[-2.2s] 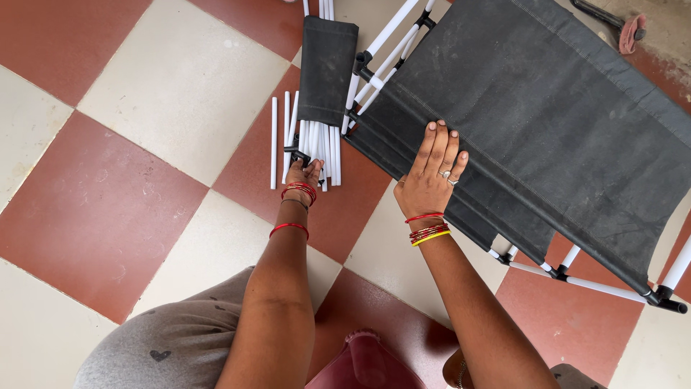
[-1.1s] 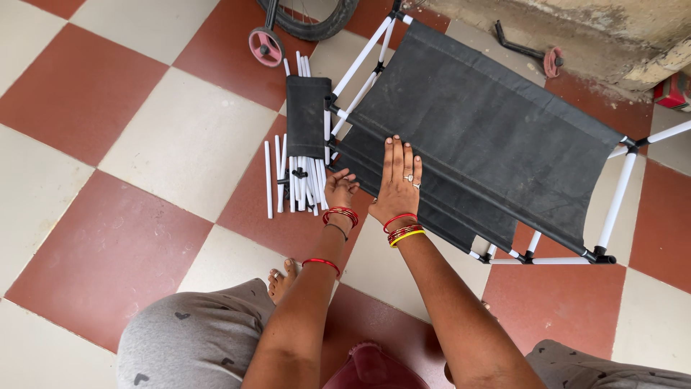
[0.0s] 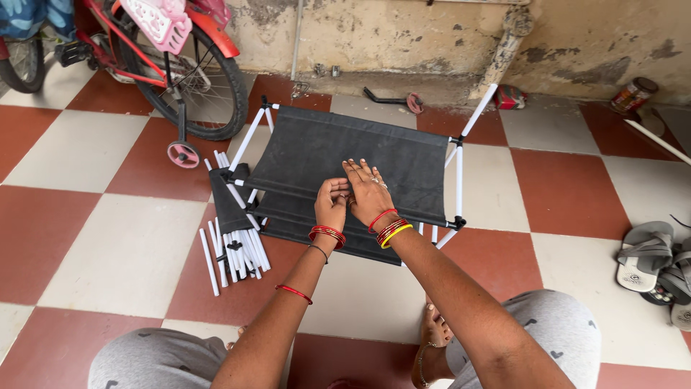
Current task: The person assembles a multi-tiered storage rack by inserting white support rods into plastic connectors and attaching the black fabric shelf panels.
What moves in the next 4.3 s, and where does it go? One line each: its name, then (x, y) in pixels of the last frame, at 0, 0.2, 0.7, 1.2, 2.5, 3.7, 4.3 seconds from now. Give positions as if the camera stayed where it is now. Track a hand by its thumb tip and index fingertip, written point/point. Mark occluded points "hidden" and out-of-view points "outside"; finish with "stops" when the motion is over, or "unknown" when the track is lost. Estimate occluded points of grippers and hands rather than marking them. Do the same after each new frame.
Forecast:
left hand: (341, 196)/(345, 182) (366, 200)/(371, 187) (406, 212)/(397, 186) (415, 213)/(402, 189) (420, 214)/(412, 194) stops
right hand: (355, 197)/(346, 162) (381, 194)/(374, 160) (435, 178)/(438, 150) (466, 141)/(480, 128) (476, 104)/(484, 101) (489, 99)/(491, 79) (478, 95)/(484, 84)

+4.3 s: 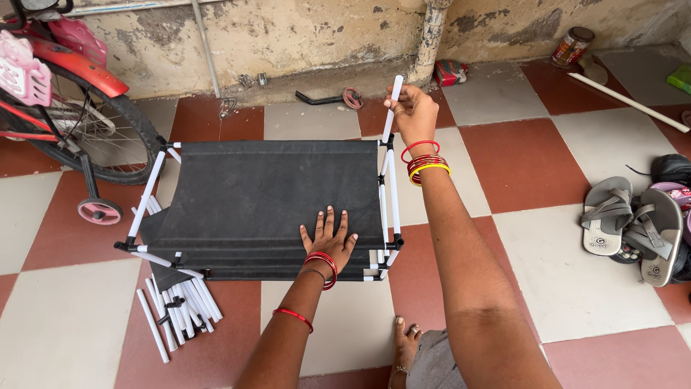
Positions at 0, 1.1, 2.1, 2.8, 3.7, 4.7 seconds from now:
black fabric shelf rack with white rod frame: (275, 209) (251, 236) (288, 204) (281, 201) stops
short white plastic rod: (392, 108) (271, 225) (195, 263) (187, 290) (183, 305) hidden
left hand: (353, 234)/(345, 213) (281, 261)/(276, 238) (215, 299)/(212, 287) (208, 319)/(201, 313) (204, 326)/(198, 325) (196, 314)/(181, 304)
right hand: (388, 101)/(390, 88) (265, 220)/(258, 206) (221, 283)/(214, 237) (237, 285)/(215, 237) (233, 276)/(221, 233) (236, 278)/(217, 231)

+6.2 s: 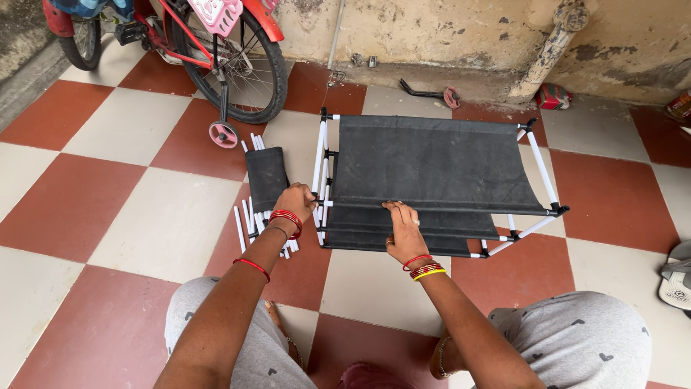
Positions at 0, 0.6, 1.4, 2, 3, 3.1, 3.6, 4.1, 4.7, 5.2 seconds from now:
black fabric shelf rack with white rod frame: (432, 182) (427, 177) (430, 168) (430, 164) (427, 165) (425, 166) (425, 163) (422, 160) (423, 170) (417, 178)
left hand: (314, 206)/(310, 202) (314, 203)/(315, 196) (314, 198)/(319, 193) (312, 197)/(317, 193) (309, 194)/(312, 188) (303, 195)/(311, 190) (301, 197)/(307, 186) (298, 192)/(305, 184) (331, 199)/(327, 173) (368, 207)/(370, 186)
right hand: (394, 239)/(384, 204) (336, 220)/(337, 208) (331, 204)/(332, 196) (328, 203)/(336, 198) (322, 200)/(323, 191) (322, 199)/(321, 189) (319, 198)/(326, 193) (316, 188)/(324, 186) (344, 201)/(343, 178) (394, 203)/(398, 185)

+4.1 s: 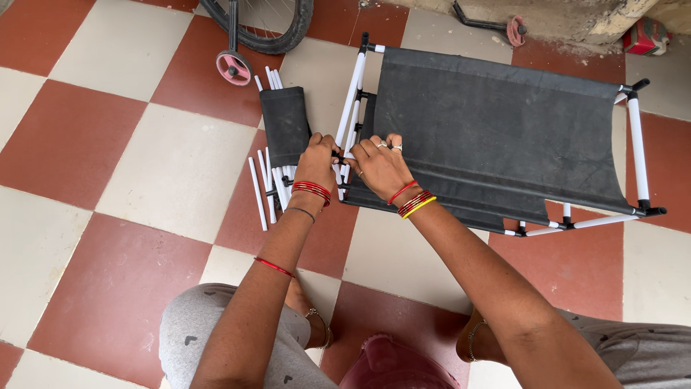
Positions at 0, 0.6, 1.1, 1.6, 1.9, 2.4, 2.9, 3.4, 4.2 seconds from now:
black fabric shelf rack with white rod frame: (491, 138) (490, 152) (480, 161) (465, 164) (461, 159) (459, 153) (452, 152) (449, 145) (460, 149)
left hand: (326, 164)/(336, 154) (368, 178)/(366, 145) (413, 193)/(420, 167) (470, 222)/(481, 205) (467, 229)/(472, 206) (452, 215)/(457, 185) (466, 207)/(473, 190) (486, 197)/(502, 177) (524, 203)/(522, 189)
right hand: (350, 160)/(359, 158) (382, 181)/(384, 151) (445, 189)/(452, 166) (585, 192)/(599, 179) (611, 200)/(612, 206) (595, 200)/(593, 204) (576, 203)/(576, 205) (579, 202)/(581, 204) (581, 206)/(584, 209)

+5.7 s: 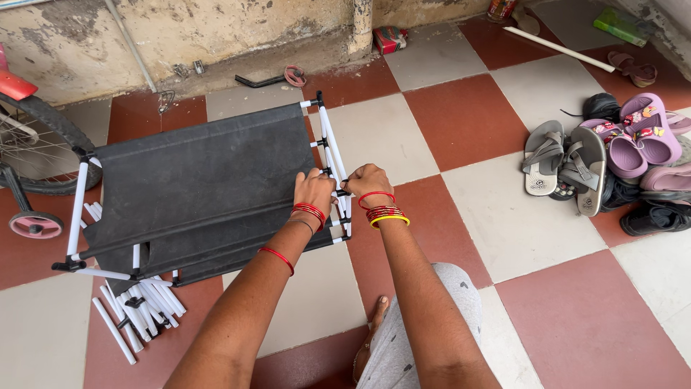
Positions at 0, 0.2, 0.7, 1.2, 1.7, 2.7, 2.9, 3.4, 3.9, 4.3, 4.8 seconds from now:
black fabric shelf rack with white rod frame: (207, 194) (208, 194) (208, 196) (216, 198) (211, 205) (219, 200) (220, 204) (219, 199) (225, 197) (220, 198) (218, 199)
left hand: (332, 199)/(329, 195) (331, 198)/(331, 197) (327, 194)/(332, 195) (317, 209)/(327, 180) (242, 223)/(242, 201) (126, 260)/(75, 246) (122, 257)/(83, 251) (118, 253)/(109, 260) (113, 258)/(110, 262) stops
right hand: (343, 187)/(350, 186) (343, 187)/(350, 186) (346, 184)/(352, 182) (348, 185)/(358, 183) (298, 205)/(299, 178) (184, 243)/(176, 220) (176, 237)/(167, 215) (132, 189)/(128, 175) (142, 164)/(143, 163) (159, 165)/(157, 159) (106, 182)/(109, 170)

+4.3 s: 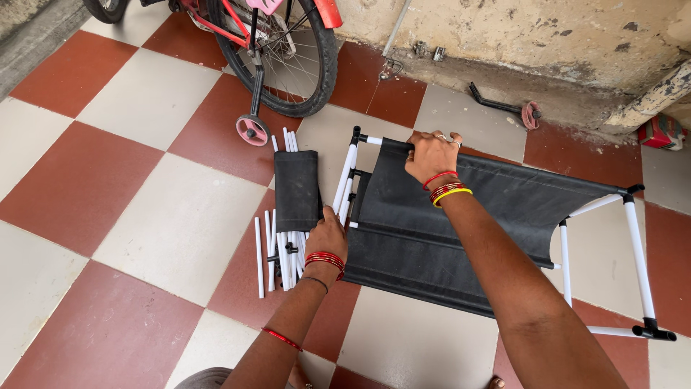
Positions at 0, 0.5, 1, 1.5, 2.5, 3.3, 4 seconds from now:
black fabric shelf rack with white rod frame: (466, 227) (467, 229) (467, 228) (468, 231) (470, 234) (471, 245) (463, 247)
left hand: (339, 217)/(332, 221) (340, 220)/(331, 220) (337, 227)/(329, 222) (338, 221)/(330, 224) (338, 222)/(329, 229) (347, 220)/(332, 199) (440, 233)/(442, 203)
right hand: (414, 155)/(413, 147) (363, 146)/(370, 136) (373, 141)/(377, 143) (371, 134)/(373, 147) (368, 147)/(386, 147) (403, 178)/(408, 152) (486, 208)/(501, 180)

